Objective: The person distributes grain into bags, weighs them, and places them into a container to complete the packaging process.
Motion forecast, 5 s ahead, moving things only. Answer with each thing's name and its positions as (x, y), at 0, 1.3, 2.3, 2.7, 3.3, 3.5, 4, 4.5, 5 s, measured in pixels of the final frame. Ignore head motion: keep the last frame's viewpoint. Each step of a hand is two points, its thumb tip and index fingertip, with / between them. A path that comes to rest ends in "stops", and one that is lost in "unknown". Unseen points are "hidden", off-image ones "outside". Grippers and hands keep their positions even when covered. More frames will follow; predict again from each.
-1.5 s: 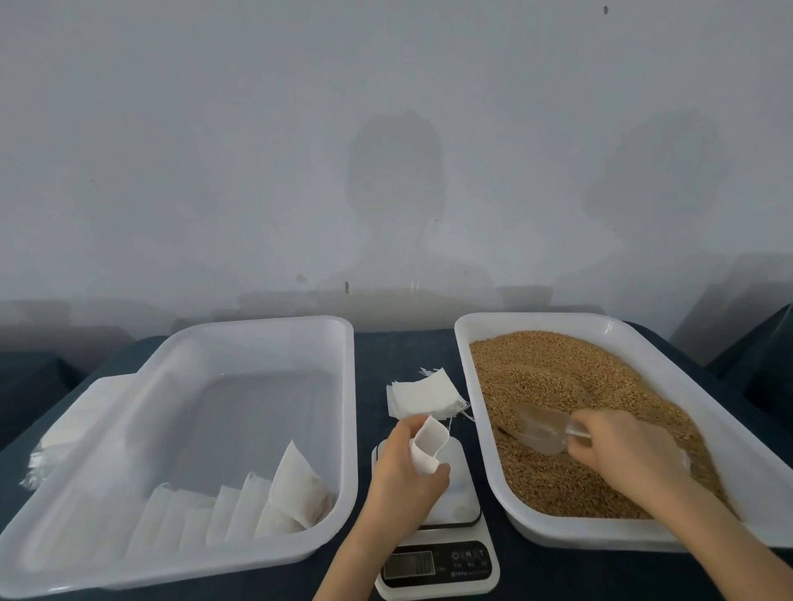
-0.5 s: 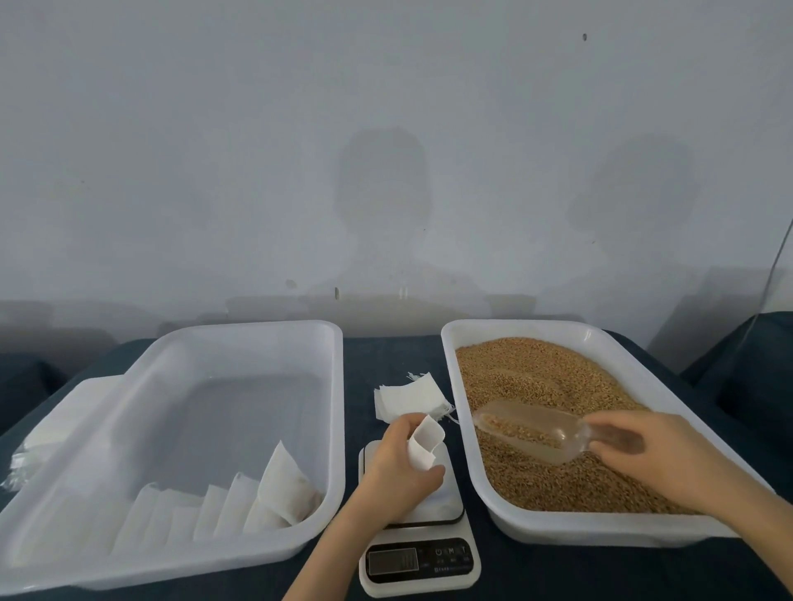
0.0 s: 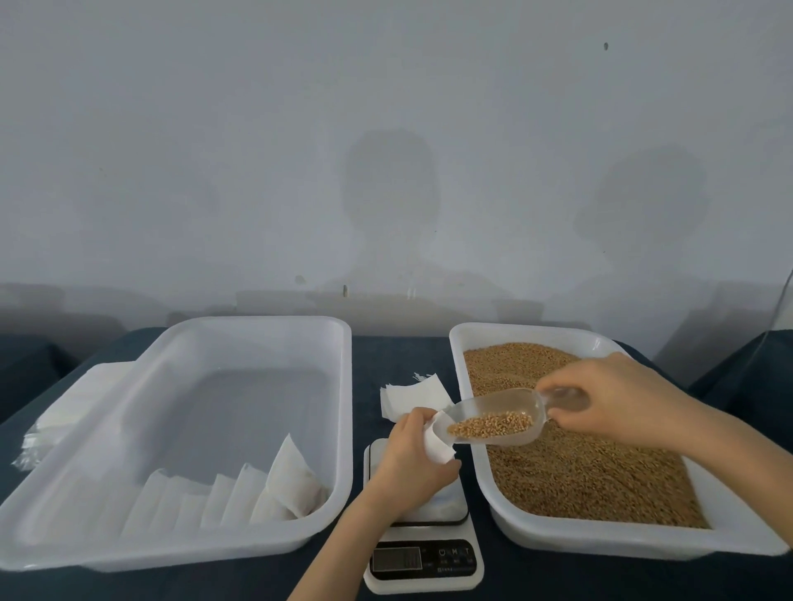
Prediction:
clear plastic scoop: (514, 415) (452, 385) (580, 393) (576, 440) (566, 448) (573, 449) (568, 420) (506, 396) (489, 390)
small white drawstring bag: (437, 444) (429, 431) (425, 432) (424, 432) (422, 432) (421, 431) (432, 432) stops
left hand: (461, 461)/(442, 412) (451, 440)/(438, 423) (447, 441)/(428, 411) (447, 442)/(428, 410) (444, 440)/(425, 408) (444, 441)/(424, 407) (452, 441)/(433, 409) (456, 441)/(436, 409) (461, 442)/(439, 409)
right hand: (542, 417)/(523, 397) (497, 347)/(483, 361) (635, 413)/(616, 379) (605, 438)/(579, 416) (596, 444)/(582, 424) (606, 449)/(590, 429) (605, 428)/(588, 406) (532, 374)/(516, 365) (506, 355)/(489, 350)

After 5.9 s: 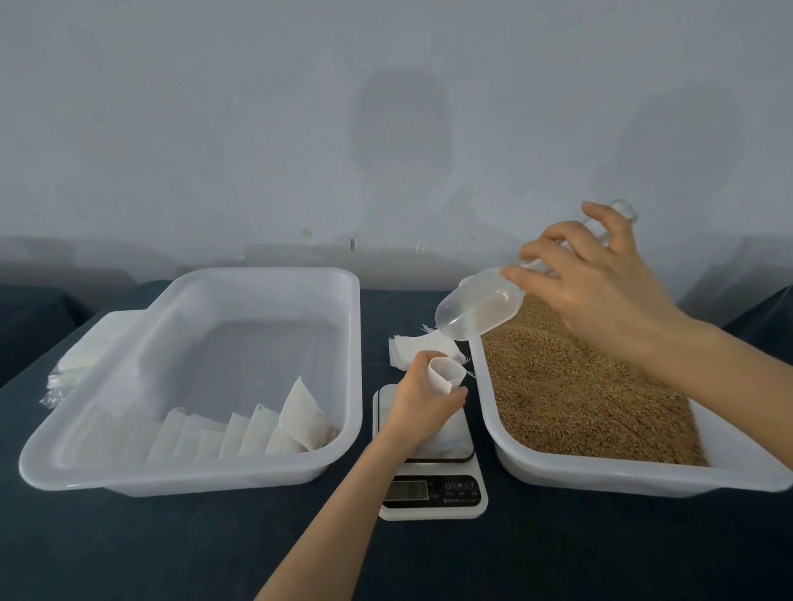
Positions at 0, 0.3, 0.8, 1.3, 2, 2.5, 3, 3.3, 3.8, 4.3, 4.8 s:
clear plastic scoop: (492, 299) (546, 319) (548, 375) (570, 386) (522, 343) (504, 339) (504, 339) (506, 342) (554, 354) (525, 346) (486, 330)
left hand: (466, 387)/(445, 354) (465, 387)/(446, 357) (464, 388)/(445, 357) (463, 386)/(443, 354) (463, 384)/(445, 356) (463, 380)/(444, 353) (462, 385)/(444, 352) (464, 383)/(445, 353) (451, 382)/(426, 343) (456, 387)/(432, 344) (457, 388)/(433, 344)
right hand: (566, 274)/(527, 262) (595, 321)/(575, 298) (571, 365)/(554, 348) (599, 381)/(586, 366) (551, 325)/(536, 312) (530, 310)/(513, 298) (530, 311)/(513, 299) (536, 314)/(518, 304) (579, 356)/(572, 349) (556, 333)/(541, 317) (517, 303)/(496, 294)

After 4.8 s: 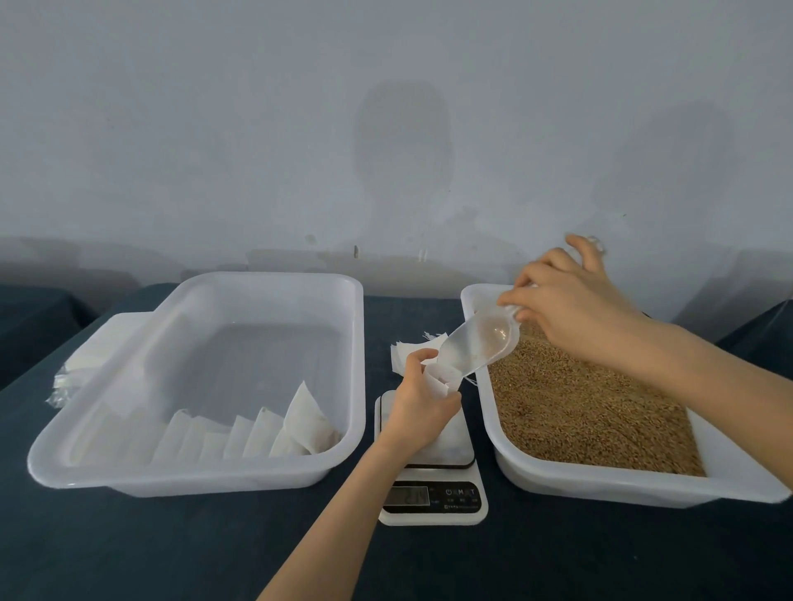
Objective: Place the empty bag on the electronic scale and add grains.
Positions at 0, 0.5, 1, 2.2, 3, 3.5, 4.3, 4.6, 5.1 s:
clear plastic scoop: (489, 337) (522, 342) (553, 377) stops
small white drawstring bag: (441, 380) (437, 382) (440, 399) (426, 408) (426, 409) (427, 409) (427, 387) (253, 322) (165, 399)
left hand: (458, 395)/(435, 351) (433, 400)/(429, 357) (426, 377)/(441, 370) (411, 382)/(413, 383) (410, 383)/(415, 385) (410, 382)/(414, 383) (414, 362)/(402, 373) (236, 309)/(230, 317) (141, 380)/(141, 363)
right hand: (519, 311)/(498, 303) (561, 341)/(549, 326) (576, 388)/(575, 374) (454, 380)/(447, 373) (453, 382)/(446, 375) (455, 383)/(445, 375) (462, 372)/(451, 365) (471, 370)/(456, 363) (473, 371)/(458, 364)

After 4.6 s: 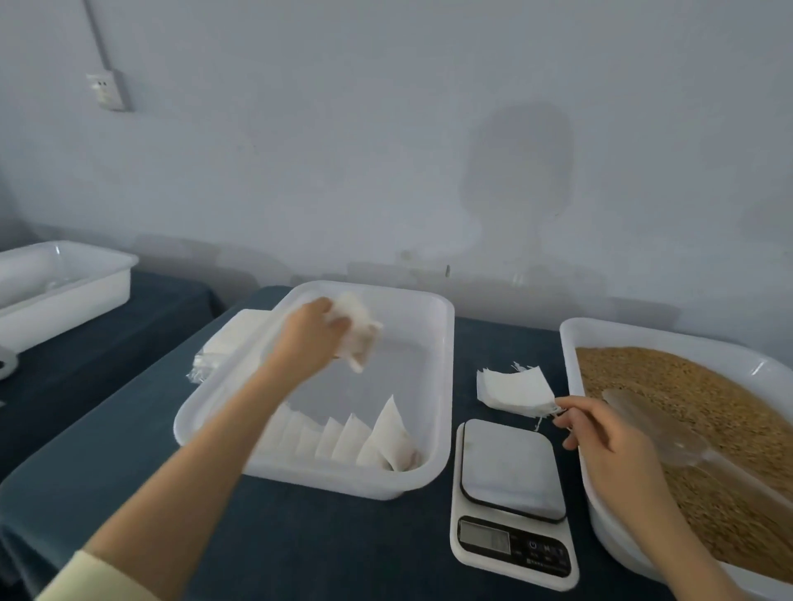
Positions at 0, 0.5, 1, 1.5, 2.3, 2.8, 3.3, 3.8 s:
small white drawstring bag: (353, 332) (271, 390) (264, 387) stops
small white drawstring bag: hidden (520, 387) (520, 387) (527, 391) (522, 436) (535, 469) (556, 450) (512, 442)
left hand: (339, 318)/(334, 325) (255, 370)/(257, 356) (503, 357)/(502, 358) (497, 393)/(491, 386) (497, 433)/(514, 432) (529, 444)/(526, 430) (559, 458)/(569, 472) (528, 444)/(540, 481)
right hand: (571, 414)/(553, 404) (574, 416)/(555, 406) (616, 410)/(600, 402) (611, 411)/(596, 402) (575, 407)/(561, 374) (558, 464)/(561, 464) (549, 447)/(551, 470) (538, 474)/(524, 464)

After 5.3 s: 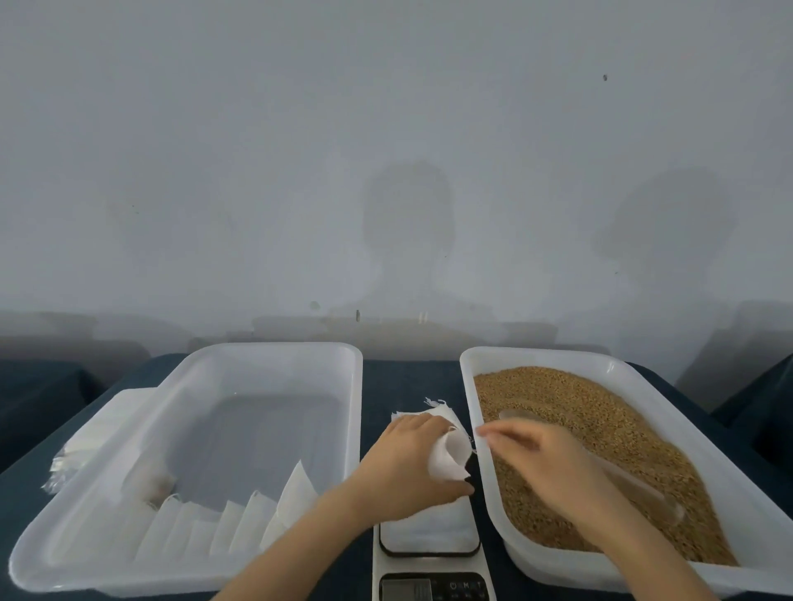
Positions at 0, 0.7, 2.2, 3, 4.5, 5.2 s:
clear plastic scoop: (602, 468) (598, 434) (590, 481) (507, 443) (474, 425) (571, 437)
small white drawstring bag: (450, 456) (427, 476) (427, 472) (427, 479) (430, 496) (429, 495)
left hand: (473, 491)/(461, 442) (463, 503)/(452, 449) (463, 497)/(450, 444) (456, 501)/(445, 447) (460, 483)/(449, 450) (460, 484)/(449, 450)
right hand: (479, 436)/(469, 432) (653, 464)/(648, 438) (644, 509)/(622, 479) (549, 432)/(528, 424) (507, 384)/(495, 389) (654, 466)/(608, 422)

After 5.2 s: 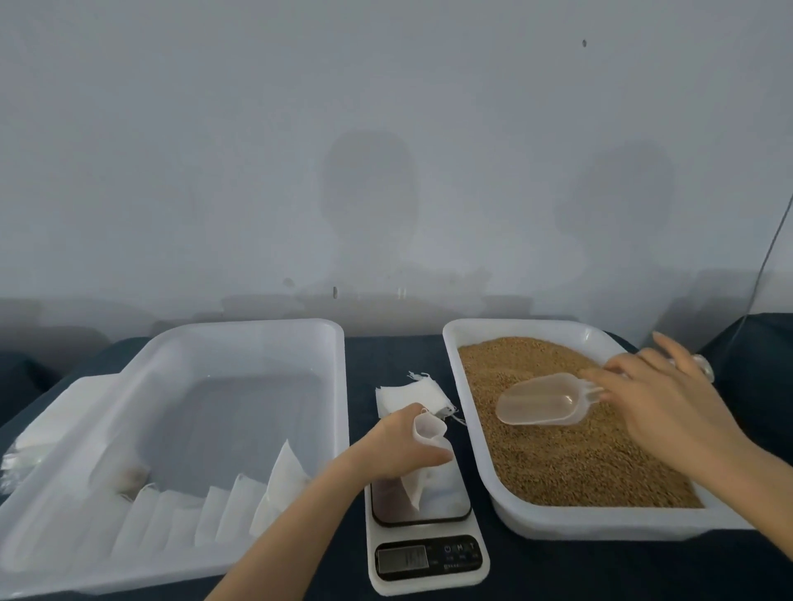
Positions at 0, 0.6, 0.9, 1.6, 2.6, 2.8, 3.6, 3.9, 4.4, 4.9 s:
clear plastic scoop: (558, 399) (558, 438) (550, 447) (553, 403) (489, 401) (487, 399) (485, 391) (489, 394) (523, 407) (552, 418)
right hand: (635, 422)/(593, 383) (596, 431)/(572, 408) (590, 444)/(570, 426) (602, 405)/(579, 384) (519, 366)/(497, 355) (519, 361)/(497, 352) (515, 354)/(490, 345) (519, 359)/(495, 347) (563, 406)/(542, 387) (580, 425)/(575, 400)

